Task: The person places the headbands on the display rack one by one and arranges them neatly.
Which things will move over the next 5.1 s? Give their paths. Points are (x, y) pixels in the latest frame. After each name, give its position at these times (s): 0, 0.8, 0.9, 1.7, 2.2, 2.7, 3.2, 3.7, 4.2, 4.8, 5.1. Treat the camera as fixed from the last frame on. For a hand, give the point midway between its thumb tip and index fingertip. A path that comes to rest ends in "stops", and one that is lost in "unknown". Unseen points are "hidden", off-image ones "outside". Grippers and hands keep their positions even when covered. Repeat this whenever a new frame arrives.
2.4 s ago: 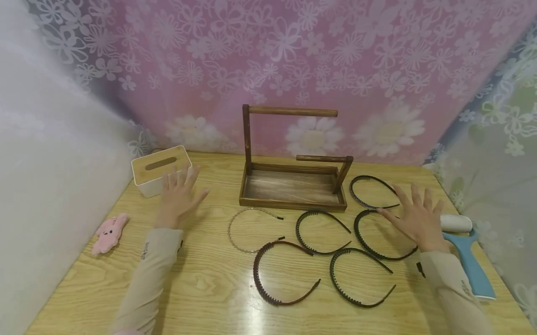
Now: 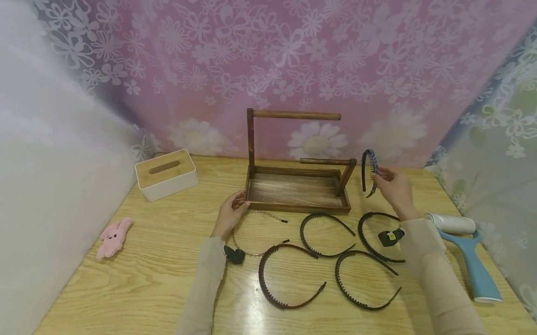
blue beaded headband: (370, 171) (356, 124) (348, 124) (268, 128) (256, 128) stops
right hand: (379, 169) (362, 116) (353, 114) (273, 123) (261, 125) (260, 133) (272, 166) (301, 191) (347, 215) (381, 247) (384, 256)

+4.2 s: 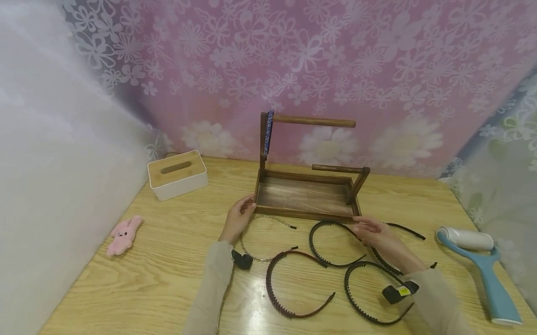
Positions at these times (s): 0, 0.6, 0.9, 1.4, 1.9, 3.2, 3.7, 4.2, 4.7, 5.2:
black toothed headband: (400, 242) (400, 242) (394, 245) (392, 241) (389, 227) (377, 163) (358, 135) (323, 128) (289, 133) (276, 135)
right hand: (359, 222) (394, 255) (396, 265) (393, 260) (391, 241) (385, 163) (366, 131) (331, 126) (296, 131) (283, 134)

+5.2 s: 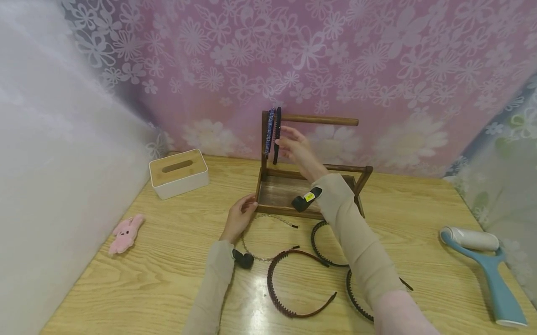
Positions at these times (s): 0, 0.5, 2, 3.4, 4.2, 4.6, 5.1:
dark gray patterned headband: (327, 243) (327, 243) (335, 240) (343, 228) (377, 199) (391, 172) (383, 152)
right hand: (284, 133) (287, 145) (332, 253) (354, 236) (386, 209) (394, 186) (386, 168)

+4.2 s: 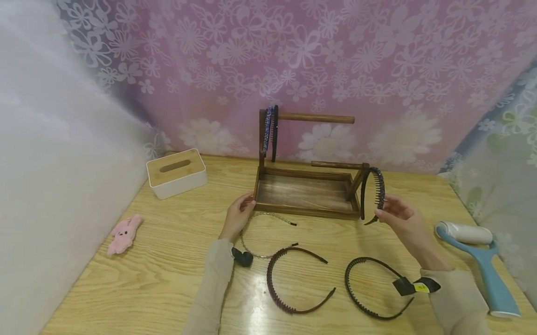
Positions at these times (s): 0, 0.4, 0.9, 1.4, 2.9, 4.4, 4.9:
dark gray patterned headband: (373, 195) (387, 169) (379, 149) (368, 131) (283, 129) stops
right hand: (383, 205) (390, 183) (382, 164) (368, 146) (287, 141) (325, 197) (350, 222)

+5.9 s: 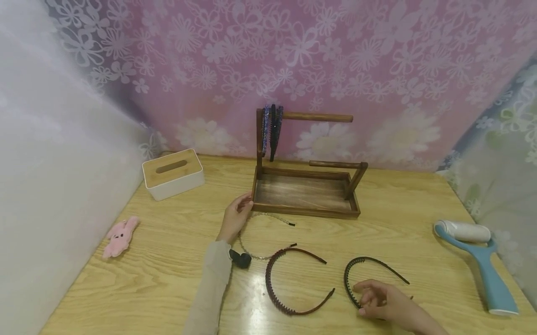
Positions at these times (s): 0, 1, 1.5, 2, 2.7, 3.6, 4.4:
dark toothed headband: (371, 282) (366, 260) (375, 229) (377, 186) (365, 154) (357, 128) (309, 129)
right hand: (361, 298) (360, 272) (375, 232) (385, 189) (373, 156) (361, 122) (314, 127)

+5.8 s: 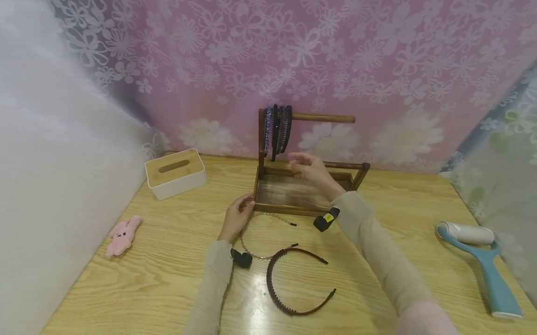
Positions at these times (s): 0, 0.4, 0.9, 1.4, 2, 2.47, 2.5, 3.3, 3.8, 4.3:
reddish-brown toothed headband: (296, 281) (296, 281) (296, 281) (296, 281) (293, 278) (296, 268) (297, 266) (341, 237) (369, 213) (382, 178)
right hand: (294, 159) (292, 193) (290, 228) (279, 277) (283, 302) (289, 291) (290, 289) (342, 236) (375, 210) (391, 178)

